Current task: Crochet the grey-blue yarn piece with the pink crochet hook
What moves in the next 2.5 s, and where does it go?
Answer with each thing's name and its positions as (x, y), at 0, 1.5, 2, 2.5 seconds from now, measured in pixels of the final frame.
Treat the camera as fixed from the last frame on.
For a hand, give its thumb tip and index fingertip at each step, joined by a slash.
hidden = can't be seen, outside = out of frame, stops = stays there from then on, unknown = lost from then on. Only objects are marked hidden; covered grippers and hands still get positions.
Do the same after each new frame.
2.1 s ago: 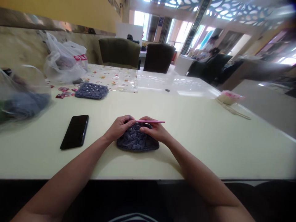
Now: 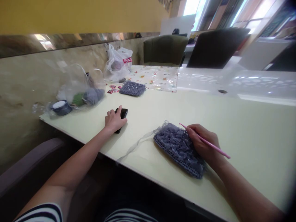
left hand: (125, 118)/(120, 106) (107, 122)/(112, 113) (112, 123)/(116, 114) (116, 122)/(121, 113)

